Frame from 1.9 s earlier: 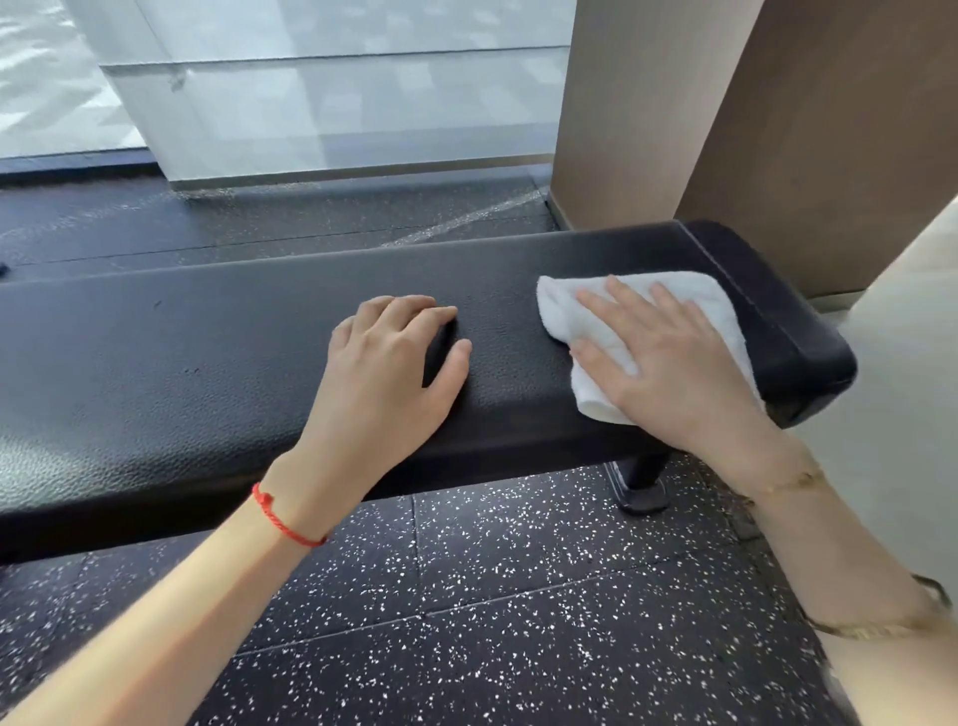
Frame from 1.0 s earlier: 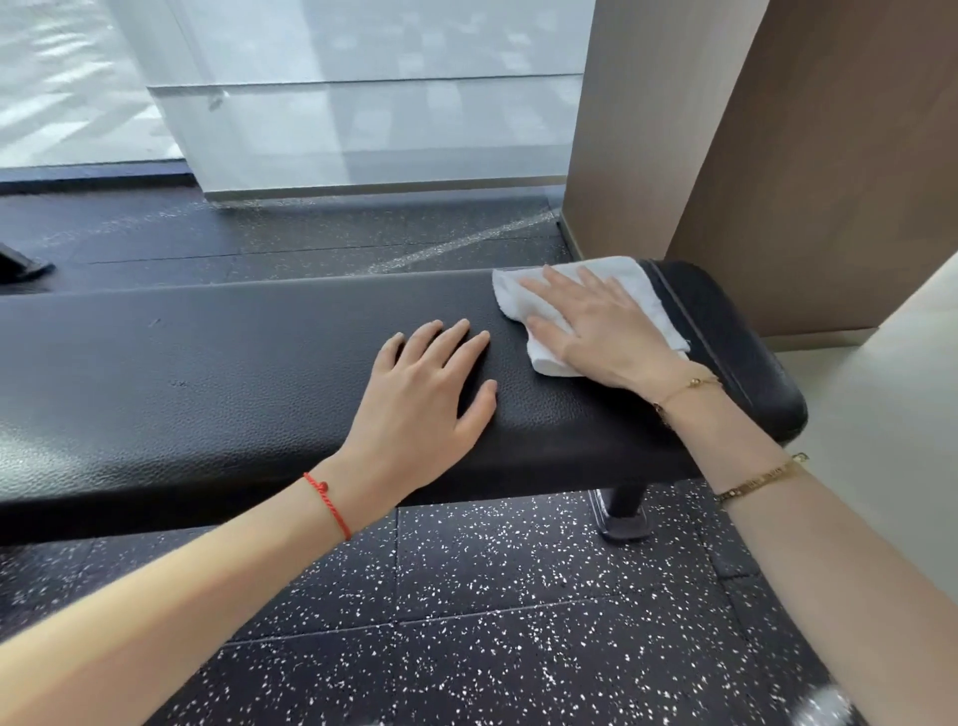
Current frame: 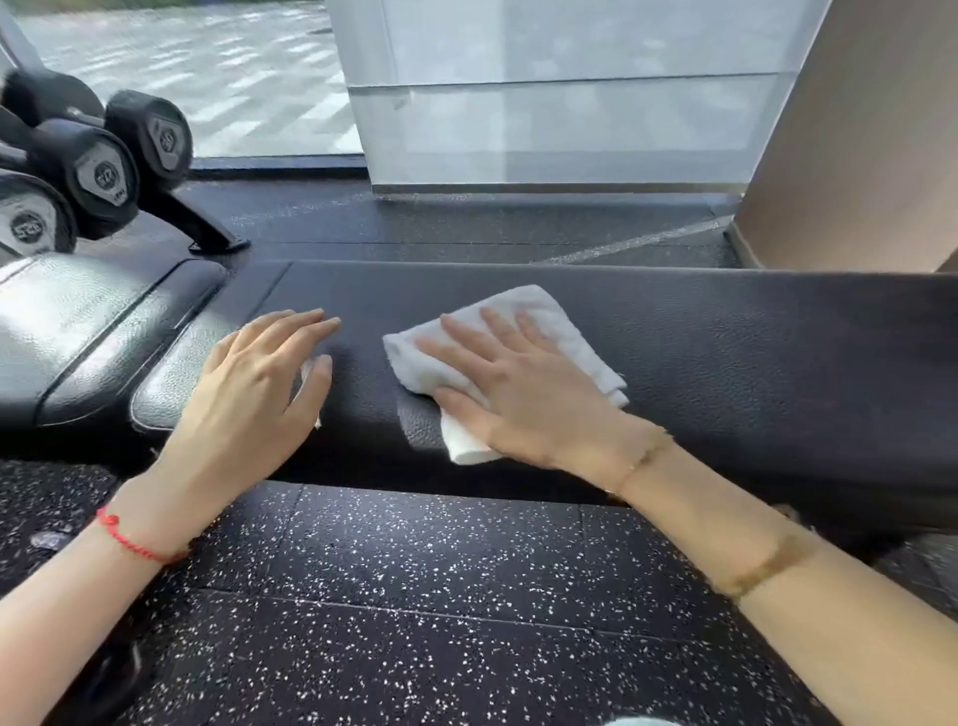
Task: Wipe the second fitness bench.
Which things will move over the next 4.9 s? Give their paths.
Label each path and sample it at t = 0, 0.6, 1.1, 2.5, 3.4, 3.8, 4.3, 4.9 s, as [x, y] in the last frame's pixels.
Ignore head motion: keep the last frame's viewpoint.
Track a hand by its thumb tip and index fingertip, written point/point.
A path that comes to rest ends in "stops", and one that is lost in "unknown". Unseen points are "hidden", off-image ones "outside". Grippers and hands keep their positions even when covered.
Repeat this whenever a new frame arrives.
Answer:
white towel: [501, 367] [394, 326] [380, 371] [359, 421] [381, 417] [367, 423] [388, 423] [406, 358]
left hand: [326, 357]/[334, 324] [247, 355]/[273, 323] [241, 361]/[263, 330] [251, 356]/[269, 329] stops
right hand: [437, 386]/[421, 332] [331, 327]/[335, 284] [312, 374]/[334, 328] [325, 474]/[329, 369] [285, 450]/[364, 362] [285, 453]/[334, 370] [302, 449]/[365, 375] [332, 354]/[353, 302]

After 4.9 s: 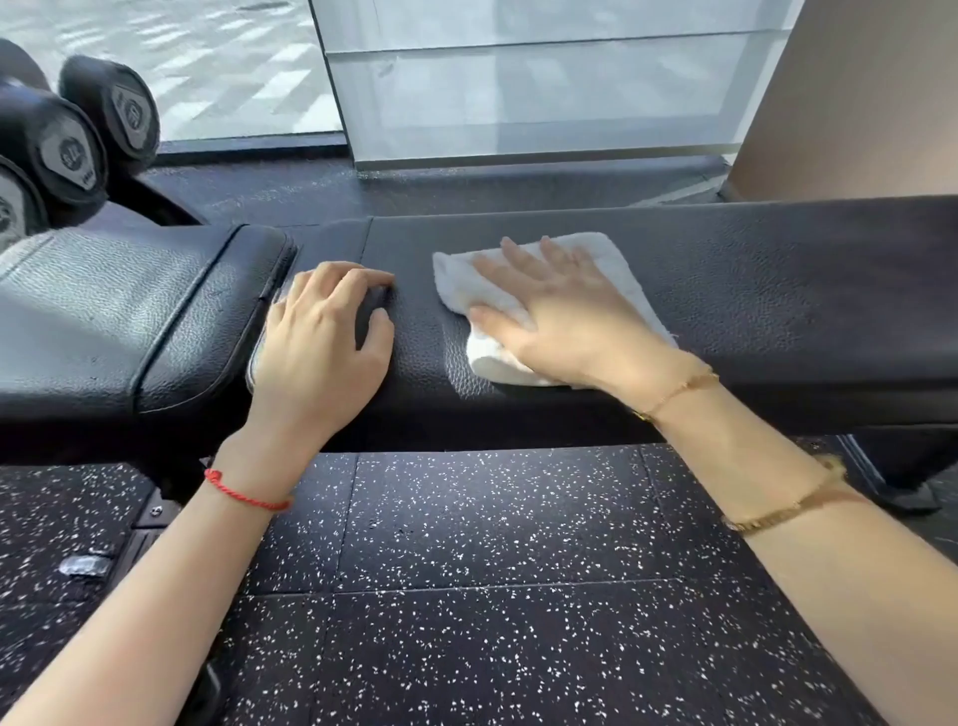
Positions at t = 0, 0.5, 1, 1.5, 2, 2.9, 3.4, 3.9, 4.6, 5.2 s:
white towel: [546, 307] [476, 244] [489, 245] [490, 284] [366, 281] [136, 320] [175, 281] [193, 262] [139, 252] [146, 247]
left hand: [377, 312]/[383, 282] [380, 311]/[378, 281] [387, 309]/[380, 290] [355, 312]/[361, 291] [79, 325]/[98, 295] outside/[29, 289] outside/[22, 289] outside/[22, 293] outside/[15, 296] outside/[6, 301]
right hand: [473, 307]/[473, 253] [419, 238]/[415, 205] [435, 246]/[423, 209] [424, 290]/[403, 247] [282, 278]/[289, 246] [56, 308]/[81, 274] [99, 284]/[105, 242] [113, 262]/[129, 220] [62, 258]/[61, 217] [69, 253]/[71, 212]

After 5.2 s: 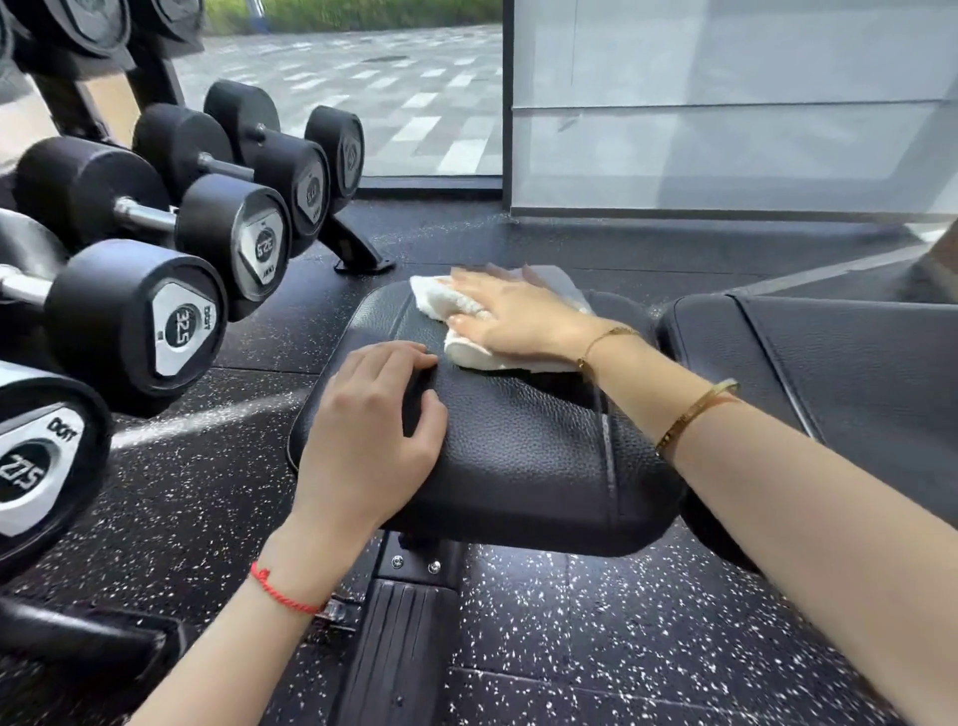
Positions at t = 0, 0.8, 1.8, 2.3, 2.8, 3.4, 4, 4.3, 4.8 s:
white towel: [506, 314] [599, 399] [589, 483] [555, 339] [561, 322] [488, 306] [563, 359] [587, 323] [623, 380]
right hand: [448, 317]/[438, 274] [537, 406]/[518, 345] [510, 530]/[524, 433] [488, 332]/[488, 293] [502, 310]/[501, 279] [438, 298]/[436, 273] [512, 373]/[491, 323] [533, 319]/[531, 284] [568, 368]/[562, 321]

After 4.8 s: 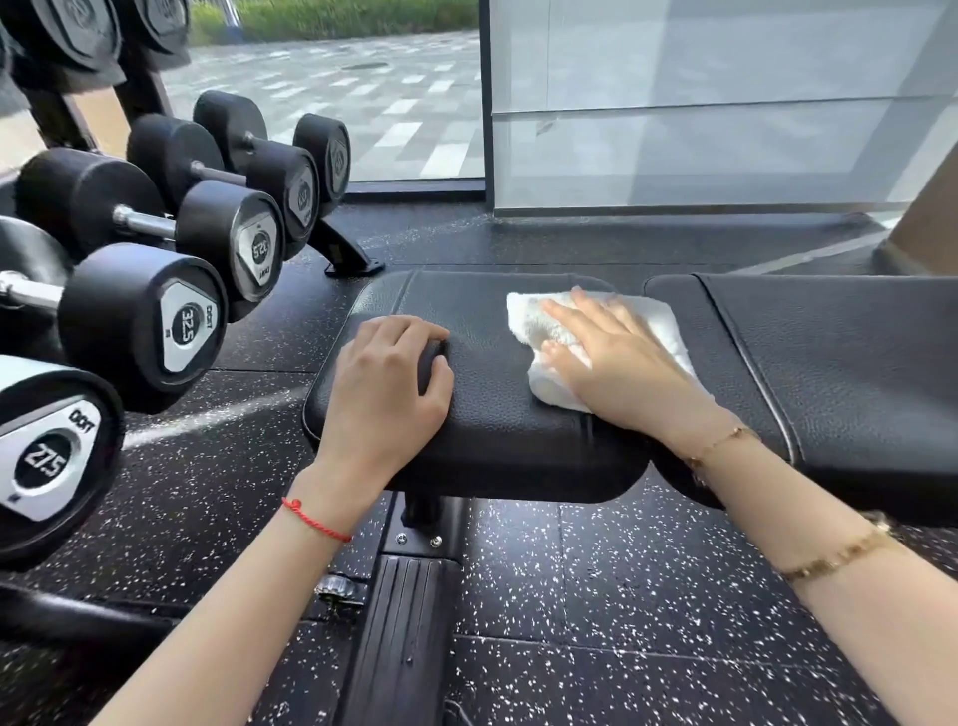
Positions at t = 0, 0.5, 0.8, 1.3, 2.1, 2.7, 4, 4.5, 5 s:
white towel: [599, 349] [593, 374] [593, 430] [584, 437] [742, 440] [728, 437] [758, 315] [708, 329] [681, 311]
left hand: [439, 359]/[441, 340] [448, 363]/[453, 343] [398, 384]/[413, 361] [372, 383]/[393, 363] [466, 400]/[461, 369] [520, 409]/[509, 373] [583, 362]/[565, 333] [570, 358]/[550, 328] [581, 327]/[555, 301]
right hand: [550, 339]/[543, 300] [541, 375]/[519, 333] [542, 486]/[518, 412] [532, 477]/[526, 406] [670, 463]/[689, 388] [654, 452]/[674, 390] [703, 292]/[699, 286] [663, 322]/[644, 292] [645, 317]/[626, 284]

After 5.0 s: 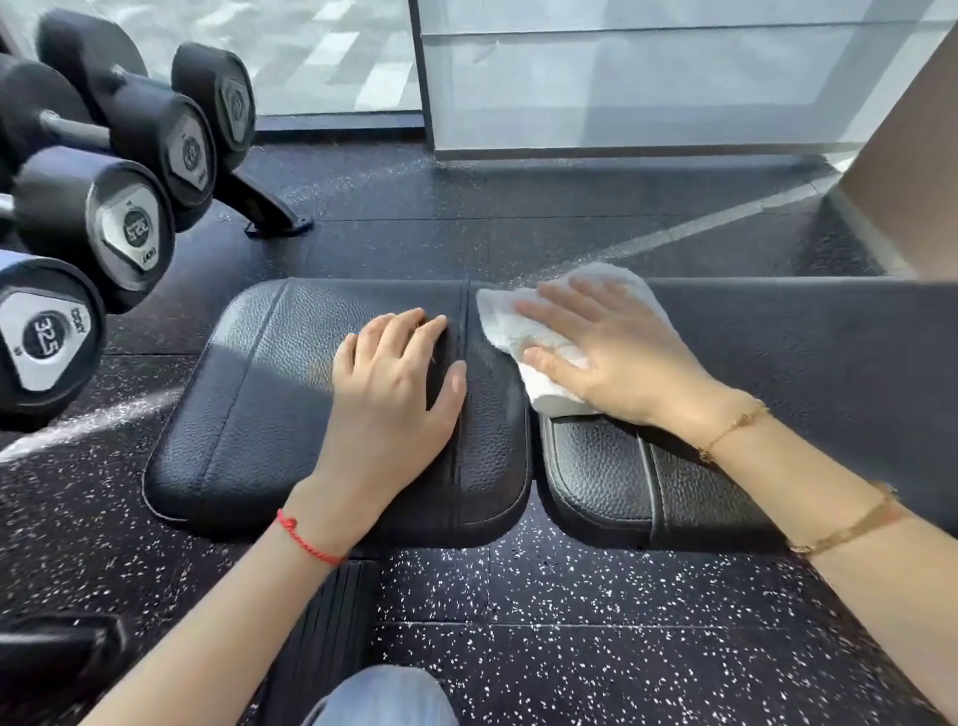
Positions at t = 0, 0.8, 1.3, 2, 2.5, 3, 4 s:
white towel: [572, 334] [653, 301] [679, 303] [657, 403] [623, 413] [585, 432] hidden
left hand: [456, 363]/[437, 323] [539, 356]/[504, 312] [533, 357]/[505, 311] [505, 359]/[484, 320] [423, 419]/[402, 371] [404, 426]/[392, 383] unknown
right hand: [531, 345]/[519, 298] [617, 276]/[633, 287] [644, 287]/[633, 277] [600, 413]/[592, 347] [565, 421]/[566, 356] [560, 442]/[546, 401] unknown

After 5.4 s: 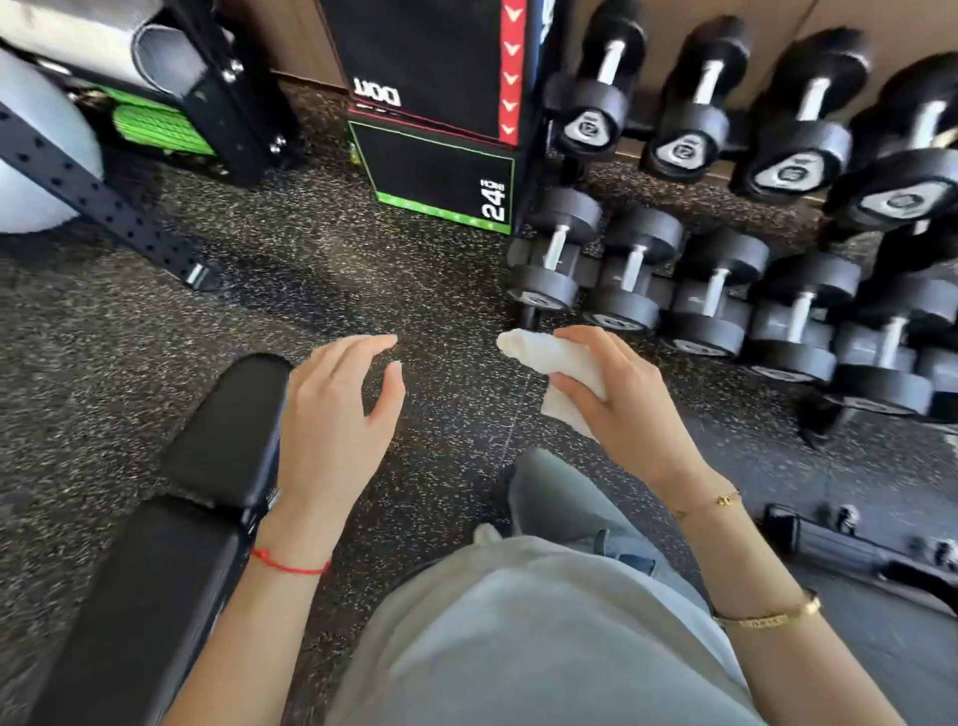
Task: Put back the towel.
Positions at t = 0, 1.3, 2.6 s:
white towel: [561, 373] outside outside
left hand: [390, 367]/[391, 342] outside outside
right hand: [555, 378]/[558, 340] outside outside

